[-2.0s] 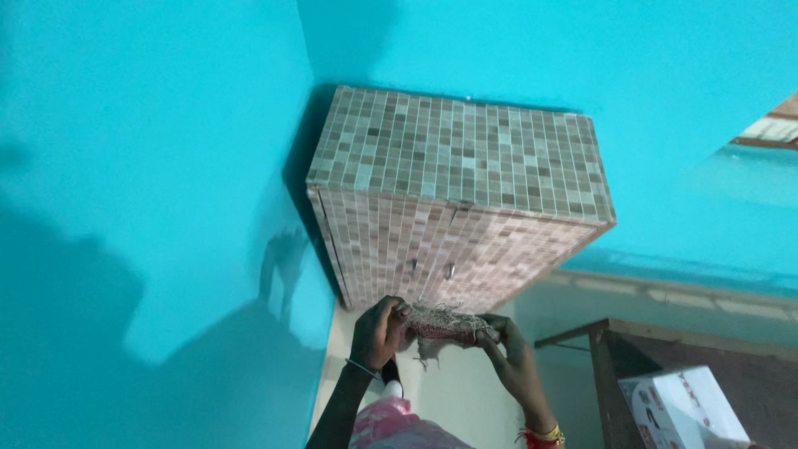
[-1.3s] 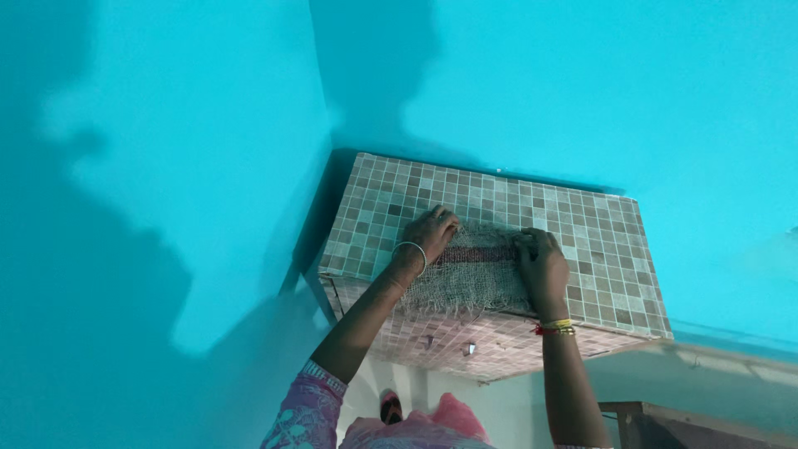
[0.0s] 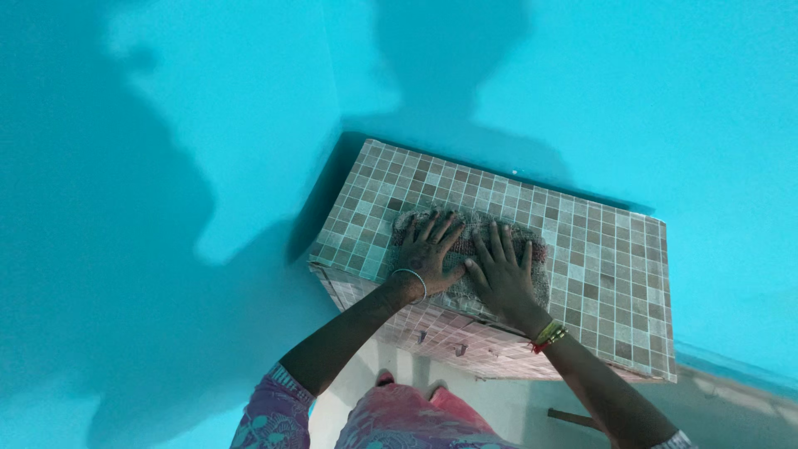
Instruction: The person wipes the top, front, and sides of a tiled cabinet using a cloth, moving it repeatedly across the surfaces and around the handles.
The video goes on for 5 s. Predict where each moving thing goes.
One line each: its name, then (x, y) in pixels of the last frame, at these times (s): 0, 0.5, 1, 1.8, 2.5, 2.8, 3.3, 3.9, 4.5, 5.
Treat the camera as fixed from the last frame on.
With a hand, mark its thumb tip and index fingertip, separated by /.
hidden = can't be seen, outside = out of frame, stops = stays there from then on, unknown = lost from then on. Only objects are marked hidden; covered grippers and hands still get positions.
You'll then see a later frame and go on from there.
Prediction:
frayed grey cloth with red stripe: (470, 256) (399, 208) (399, 172) (520, 205) (529, 208) (465, 193) (420, 182) (532, 207) (622, 229) (622, 235)
left hand: (464, 269)/(460, 222) (397, 223)/(383, 184) (398, 184)/(387, 148) (514, 217)/(514, 177) (519, 219)/(524, 181) (458, 203)/(457, 166) (414, 197)/(406, 159) (525, 220)/(522, 178) (625, 240)/(628, 203) (619, 253)/(625, 213)
right hand: (470, 265)/(478, 232) (406, 213)/(402, 187) (404, 177)/(403, 153) (526, 213)/(531, 186) (530, 214)/(542, 189) (469, 198)/(477, 172) (423, 190)/(427, 165) (535, 216)/(541, 188) (634, 225)/(648, 205) (634, 235)/(648, 212)

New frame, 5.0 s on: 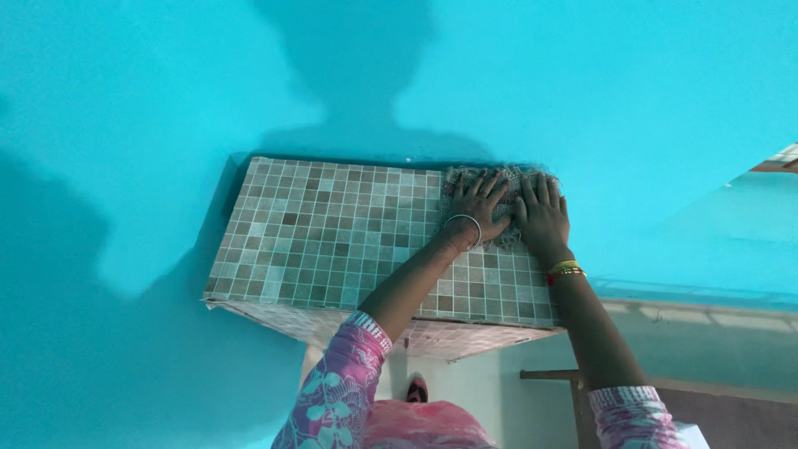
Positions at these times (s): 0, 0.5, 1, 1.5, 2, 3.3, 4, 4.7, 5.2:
frayed grey cloth with red stripe: (509, 202) (500, 242) (485, 287) (485, 284) (488, 242) (329, 243) (282, 272) (426, 294) (492, 275)
left hand: (509, 220)/(506, 181) (496, 260)/(493, 217) (479, 307)/(480, 260) (477, 309)/(476, 260) (482, 260)/(479, 217) (324, 261)/(314, 217) (284, 294)/(260, 250) (419, 320)/(410, 267) (480, 296)/(480, 248)
right hand: (518, 200)/(527, 176) (507, 245)/(517, 218) (493, 293)/(503, 264) (488, 285)/(498, 254) (490, 238)/(498, 212) (331, 237)/(336, 208) (290, 276)/(289, 245) (431, 300)/(439, 267) (491, 269)/(507, 239)

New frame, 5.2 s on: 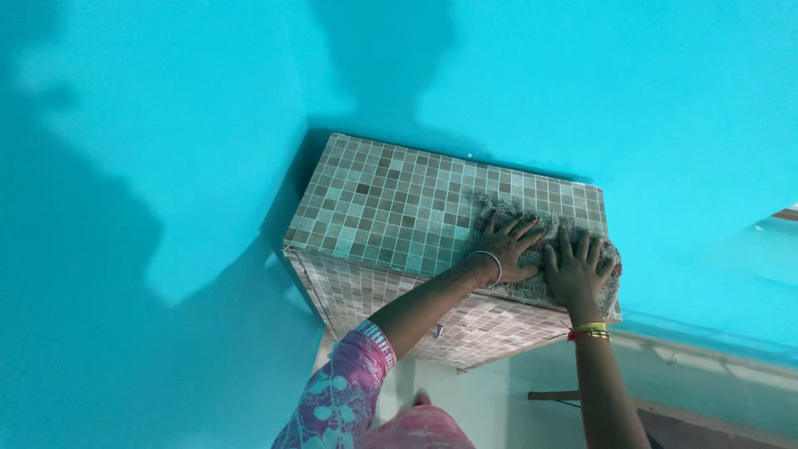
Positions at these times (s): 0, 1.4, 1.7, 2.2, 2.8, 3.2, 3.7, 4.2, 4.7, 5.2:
frayed grey cloth with red stripe: (547, 256) (364, 187) (362, 168) (391, 159) (485, 181) (535, 192) (551, 202) (539, 228) (469, 210) (389, 196)
left hand: (537, 272)/(540, 230) (363, 202)/(348, 162) (360, 185)/(350, 144) (389, 173)/(378, 136) (483, 195)/(475, 155) (531, 209)/(526, 168) (552, 220)/(545, 180) (532, 246)/(532, 204) (458, 229)/(462, 187) (383, 214)/(380, 172)
right hand: (547, 250)/(563, 227) (367, 185)/(370, 160) (368, 168)/(371, 146) (399, 162)/(404, 140) (492, 181)/(502, 159) (543, 191)/(555, 171) (561, 204)/(574, 184) (546, 231)/(562, 209) (472, 212)/(492, 190) (396, 196)/(411, 170)

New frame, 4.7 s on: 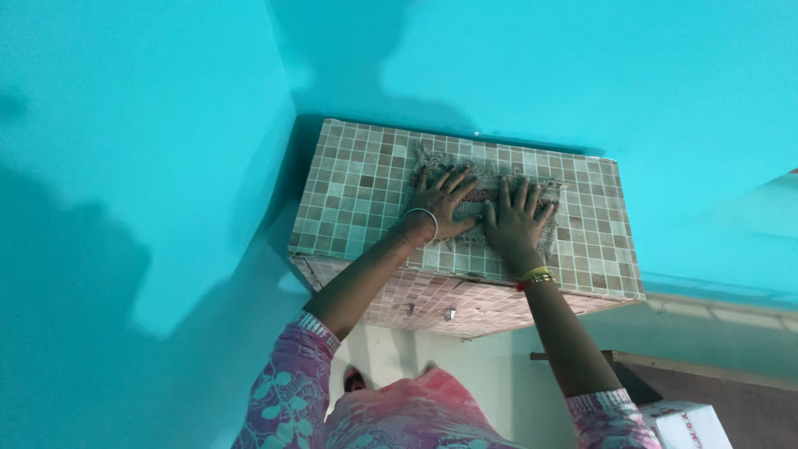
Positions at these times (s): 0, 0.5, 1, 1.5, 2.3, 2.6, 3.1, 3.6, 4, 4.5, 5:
frayed grey cloth with red stripe: (484, 203) (397, 193) (405, 230) (507, 240) (584, 237) (589, 257) (580, 274) (513, 282) (495, 289) (485, 279) (468, 262)
left hand: (474, 225)/(475, 179) (393, 215)/(386, 169) (408, 255)/(391, 202) (506, 265)/(493, 211) (586, 260)/(578, 209) (585, 283)/(578, 233) (554, 298)/(568, 264) (462, 303)/(490, 279) (465, 275)/(453, 239) (429, 247)/(437, 238) (464, 258)/(440, 223)
right hand: (487, 205)/(506, 179) (404, 193)/(417, 162) (417, 236)/(421, 204) (516, 246)/(525, 215) (597, 242)/(613, 216) (606, 264)/(619, 239) (598, 291)/(609, 266) (513, 303)/(539, 275) (527, 299)/(533, 272) (508, 288)/(515, 262) (477, 262)/(487, 234)

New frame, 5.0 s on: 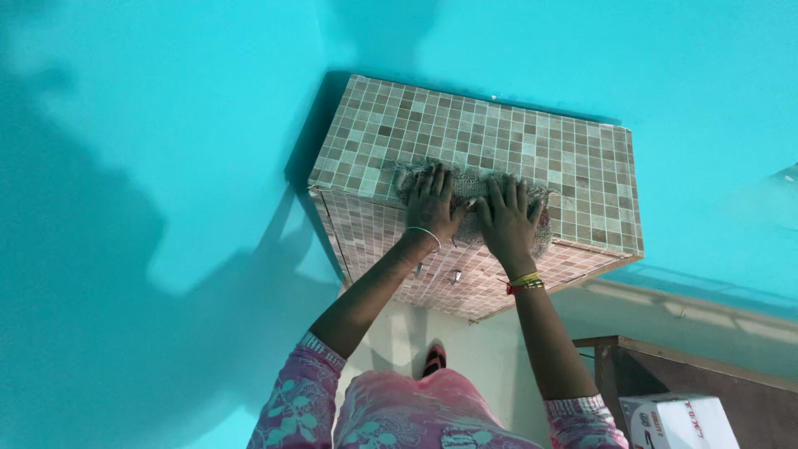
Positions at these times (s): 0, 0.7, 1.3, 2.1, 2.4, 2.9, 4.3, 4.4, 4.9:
frayed grey cloth with red stripe: (471, 203) (381, 202) (385, 213) (400, 232) (405, 228) (405, 235) (492, 258) (478, 258) (383, 238)
left hand: (468, 199)/(448, 166) (369, 209)/(355, 173) (384, 220)/(357, 197) (398, 238)/(379, 225) (399, 234)/(379, 218) (399, 240)/(379, 221) (487, 264)/(483, 259) (473, 264)/(465, 263) (379, 238)/(356, 223)
right hand: (480, 202)/(492, 179) (388, 203)/(394, 175) (395, 225)/(394, 202) (409, 245)/(406, 225) (407, 235)/(410, 216) (403, 236)/(408, 221) (504, 258)/(526, 251) (492, 258)/(514, 249) (382, 245)/(387, 228)

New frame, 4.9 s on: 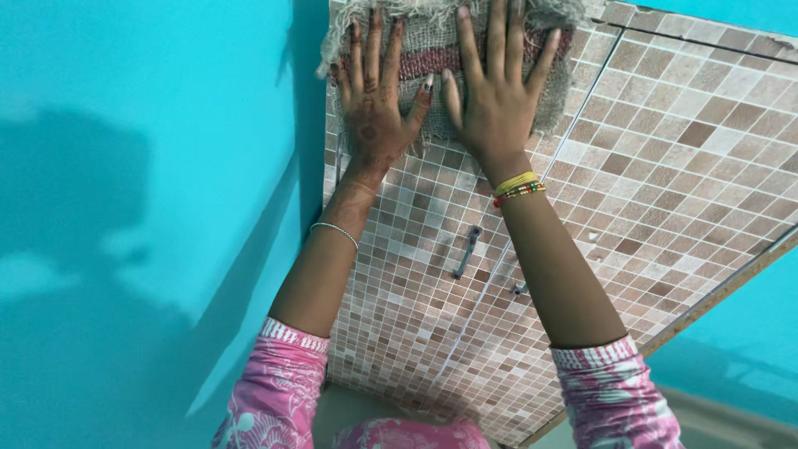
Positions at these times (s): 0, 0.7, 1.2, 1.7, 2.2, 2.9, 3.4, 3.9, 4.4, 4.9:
frayed grey cloth with red stripe: (446, 65) (627, 75) (766, 116) (716, 105) (707, 136) (708, 149) (720, 154) (649, 251) (652, 244) (636, 260)
left hand: (434, 86)/(401, 29) (606, 98)/(591, 35) (766, 142)/outside (699, 131)/(728, 76) (684, 152)/(706, 103) (676, 173)/(707, 121) (700, 173)/(718, 128) (632, 274)/(657, 238) (635, 267)/(659, 237) (617, 282)/(639, 256)
right hand: (447, 67)/(470, 5) (646, 62)/(682, 3) outside (756, 122)/outside (722, 150)/(789, 111) (725, 154)/(791, 121) (743, 170)/outside (663, 262)/(692, 245) (669, 248)/(711, 224) (652, 262)/(686, 240)

